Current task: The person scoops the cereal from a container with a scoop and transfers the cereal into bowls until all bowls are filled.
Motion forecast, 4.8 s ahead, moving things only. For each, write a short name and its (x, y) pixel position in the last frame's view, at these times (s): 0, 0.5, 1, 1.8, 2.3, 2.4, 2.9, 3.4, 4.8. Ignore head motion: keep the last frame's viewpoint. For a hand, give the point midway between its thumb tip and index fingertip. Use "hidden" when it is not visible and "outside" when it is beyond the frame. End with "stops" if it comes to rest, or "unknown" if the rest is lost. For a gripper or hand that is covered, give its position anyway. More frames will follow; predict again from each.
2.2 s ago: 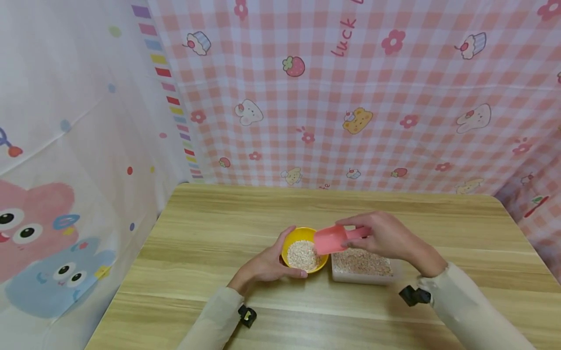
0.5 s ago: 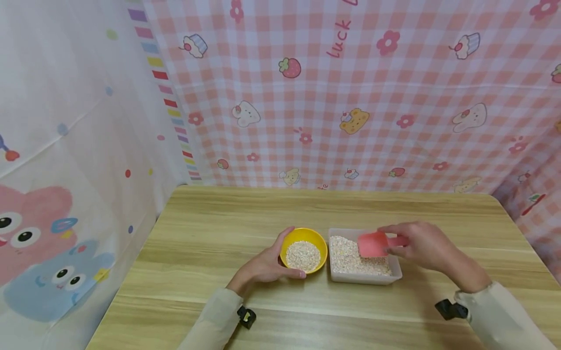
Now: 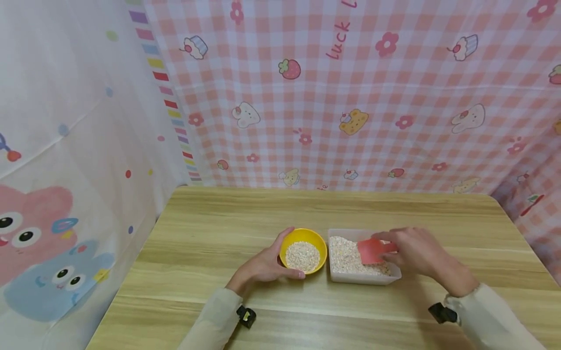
pink plastic scoop: (374, 251) (369, 254) (368, 256) (367, 257) (367, 258) (367, 258) (364, 257) (364, 255) (364, 252)
left hand: (297, 245) (297, 245) (297, 236) (332, 251) (331, 250) (331, 250) (331, 250) (331, 250) (324, 245)
right hand: (370, 244) (367, 247) (365, 249) (364, 250) (364, 251) (365, 251) (360, 251) (361, 248) (364, 244)

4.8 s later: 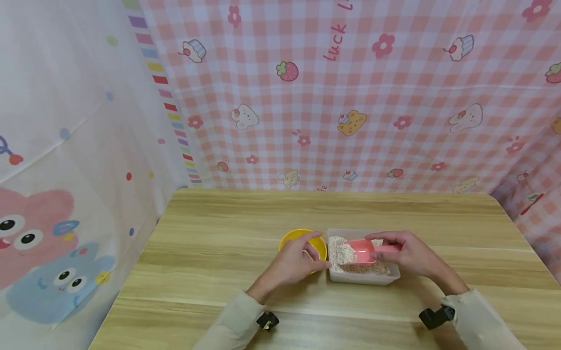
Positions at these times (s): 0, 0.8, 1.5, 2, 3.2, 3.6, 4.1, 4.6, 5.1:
pink plastic scoop: (363, 252) (360, 250) (359, 242) (350, 237) (317, 236) (315, 235) (322, 234) (330, 233) (338, 236)
left hand: (323, 245) (292, 238) (295, 245) stops
right hand: (363, 244) (362, 242) (362, 235) (353, 231) (317, 230) (313, 230) (320, 231) (330, 227) (339, 230)

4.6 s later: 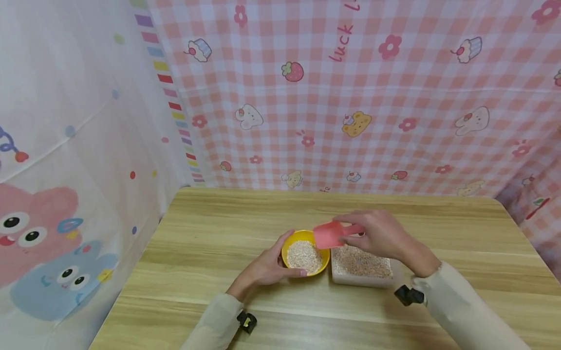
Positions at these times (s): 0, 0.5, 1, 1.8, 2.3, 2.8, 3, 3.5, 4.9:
pink plastic scoop: (333, 234) (342, 237) (358, 242) (374, 253) (374, 256) (368, 261) (366, 260) (364, 260) (361, 261)
right hand: (333, 229) (343, 231) (359, 236) (372, 246) (372, 249) (364, 253) (364, 253) (362, 254) (359, 255)

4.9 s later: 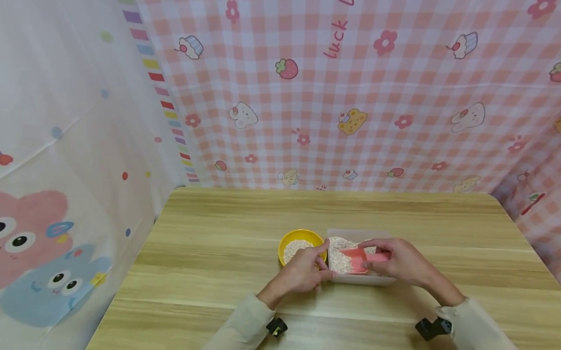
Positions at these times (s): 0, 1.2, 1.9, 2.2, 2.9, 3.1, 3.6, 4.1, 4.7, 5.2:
pink plastic scoop: (358, 260) (360, 255) (360, 253) (360, 253) (359, 251) (359, 251) (359, 251) (357, 246) (342, 240) (333, 239)
left hand: (329, 253) (329, 252) (326, 250) (313, 243) (285, 236) (287, 238) (293, 244) stops
right hand: (356, 253) (360, 248) (360, 246) (361, 245) (361, 243) (361, 244) (361, 244) (360, 238) (343, 232) (333, 234)

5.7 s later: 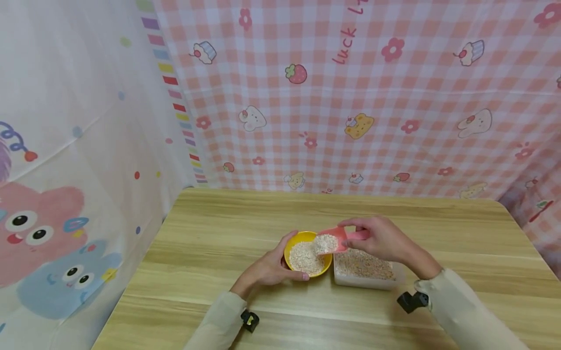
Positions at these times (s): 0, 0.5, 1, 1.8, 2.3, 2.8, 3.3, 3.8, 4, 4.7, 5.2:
pink plastic scoop: (336, 240) (332, 240) (331, 237) (363, 237) (376, 244) (378, 249) (376, 251) (375, 251) stops
left hand: (300, 248) (300, 247) (300, 247) (301, 248) (301, 248) (301, 248) (301, 248) (300, 238) (309, 236) (337, 249) (338, 251)
right hand: (336, 234) (332, 232) (328, 232) (363, 232) (377, 238) (377, 244) (373, 245) stops

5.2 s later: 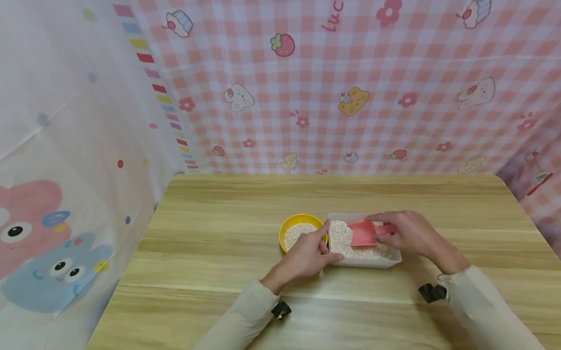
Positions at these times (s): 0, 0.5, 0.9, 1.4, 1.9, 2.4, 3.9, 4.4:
pink plastic scoop: (366, 232) (362, 235) (356, 237) (356, 237) (359, 235) stops
left hand: (333, 234) (332, 235) (332, 235) (331, 235) (332, 235) (332, 235) (314, 231) (287, 224)
right hand: (366, 228) (360, 230) (353, 232) (353, 230) (357, 229) (360, 228) stops

